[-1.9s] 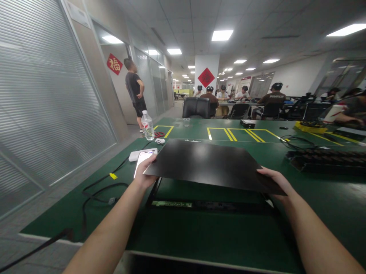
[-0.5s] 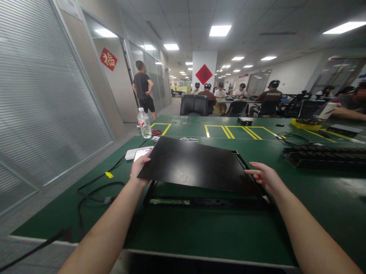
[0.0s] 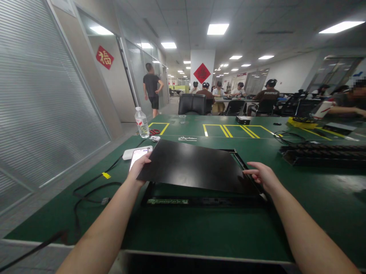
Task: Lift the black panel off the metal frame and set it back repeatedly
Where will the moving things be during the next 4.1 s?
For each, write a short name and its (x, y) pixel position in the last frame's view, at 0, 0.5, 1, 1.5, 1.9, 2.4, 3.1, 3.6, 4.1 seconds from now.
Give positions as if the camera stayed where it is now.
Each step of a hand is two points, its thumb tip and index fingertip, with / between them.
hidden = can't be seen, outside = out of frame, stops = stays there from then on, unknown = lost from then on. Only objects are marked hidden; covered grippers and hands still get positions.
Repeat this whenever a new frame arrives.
flat black panel: (195, 165) (197, 164) (197, 164) (198, 164) (198, 166) (200, 167) stops
left hand: (152, 161)/(159, 149) (160, 161)/(159, 152) (161, 161)/(158, 153) (161, 162)/(159, 153) (160, 162)/(159, 153) (162, 164)/(160, 155) (165, 166)/(162, 158) stops

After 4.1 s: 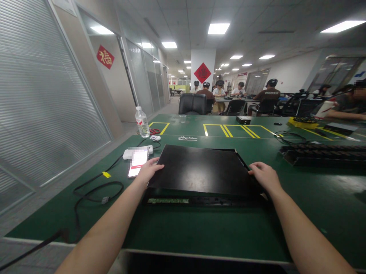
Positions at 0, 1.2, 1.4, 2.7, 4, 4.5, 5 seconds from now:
left hand: (165, 167)/(162, 158) (166, 167)/(162, 158) (165, 167)/(162, 158) (165, 165)/(164, 159) (166, 170)/(166, 166) (164, 171)/(164, 171) (164, 171)/(165, 170)

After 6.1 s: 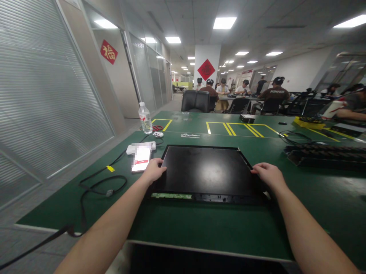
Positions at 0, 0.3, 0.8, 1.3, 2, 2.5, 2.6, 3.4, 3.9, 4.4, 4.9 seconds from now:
left hand: (166, 168)/(167, 166) (165, 167)/(166, 165) (164, 167)/(164, 163) (160, 167)/(160, 167) (157, 167)/(160, 168) (164, 161)/(167, 158) (165, 161)/(166, 157) (166, 159)/(165, 154) (171, 160)/(163, 154) (171, 157)/(169, 155) (170, 157)/(170, 155)
right hand: (255, 167)/(253, 169) (255, 167)/(253, 169) (255, 167)/(253, 168) (255, 169)/(254, 169) (256, 175)/(251, 170) (259, 175)/(252, 169) stops

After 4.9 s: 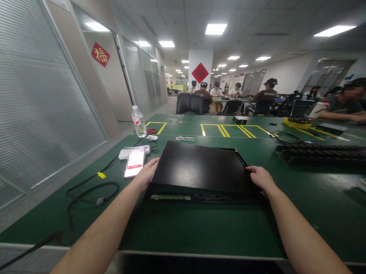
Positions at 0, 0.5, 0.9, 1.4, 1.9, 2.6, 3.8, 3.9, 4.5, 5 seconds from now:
flat black panel: (202, 165) (201, 165) (201, 164) (199, 163) (199, 162) (198, 160) (201, 156) (202, 156) (207, 157) (228, 150)
left hand: (164, 161)/(165, 159) (166, 161)/(165, 161) (166, 160)/(165, 159) (160, 158)/(160, 156) (160, 159)/(162, 154) (158, 159)/(160, 152) (152, 157)/(153, 152) (152, 157)/(153, 153) (154, 156)/(155, 154) (159, 158)/(156, 156)
right hand: (253, 176)/(245, 170) (252, 175)/(245, 170) (252, 175)/(245, 170) (249, 175)/(243, 171) (248, 174)/(243, 170) (246, 167)/(244, 168) (253, 159)/(248, 152) (253, 160)/(246, 155) (255, 163)/(251, 162) (264, 161)/(264, 158)

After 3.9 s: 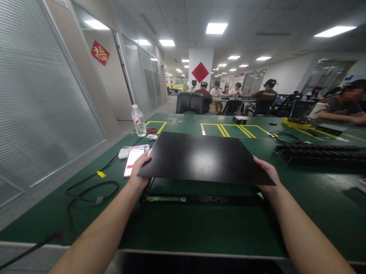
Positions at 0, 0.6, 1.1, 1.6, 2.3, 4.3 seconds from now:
flat black panel: (202, 156) (207, 157) (228, 150) (260, 150) (263, 153) (256, 144)
left hand: (151, 156)/(152, 152) (154, 156)/(154, 153) (158, 157)/(156, 156) (165, 167)/(166, 164) (171, 176)/(172, 172) (168, 171)/(170, 167)
right hand: (252, 160)/(246, 155) (255, 163)/(251, 161) (264, 161)/(263, 158) (264, 159)/(270, 160) (264, 162)/(272, 164) (273, 158)/(274, 153)

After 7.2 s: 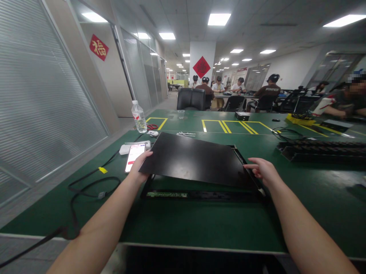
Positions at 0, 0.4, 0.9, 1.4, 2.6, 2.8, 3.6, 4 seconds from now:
flat black panel: (195, 158) (198, 160) (200, 161) (200, 162) stops
left hand: (154, 154)/(156, 147) (158, 156)/(163, 149) (160, 157)/(163, 150) (161, 158)/(164, 152) (160, 160)/(162, 153) stops
right hand: (250, 161)/(249, 159) (252, 161)/(252, 161) (251, 161)/(249, 163) (249, 164)/(248, 165) stops

